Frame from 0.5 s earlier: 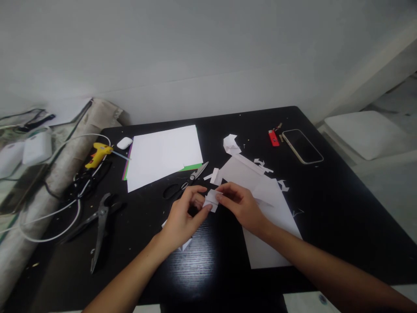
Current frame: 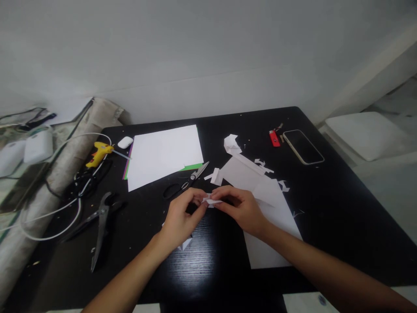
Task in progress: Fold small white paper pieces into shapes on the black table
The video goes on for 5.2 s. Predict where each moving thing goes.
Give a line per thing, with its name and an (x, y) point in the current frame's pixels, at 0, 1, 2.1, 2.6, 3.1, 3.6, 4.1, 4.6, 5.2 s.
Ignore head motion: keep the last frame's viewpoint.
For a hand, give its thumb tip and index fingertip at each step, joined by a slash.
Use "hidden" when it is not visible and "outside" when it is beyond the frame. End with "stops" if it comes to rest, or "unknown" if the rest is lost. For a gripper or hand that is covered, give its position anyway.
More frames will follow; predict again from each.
left hand: (205, 203)/(207, 197) (209, 204)/(211, 201) (209, 203)/(204, 200) (212, 207)/(213, 203) (211, 207)/(210, 207) (211, 204)/(206, 205) (215, 214)/(216, 209) (213, 207)/(211, 210) (209, 202)/(204, 204)
right hand: (213, 204)/(213, 199) (212, 209)/(211, 199) (211, 207)/(211, 188) (214, 200)/(217, 200) stops

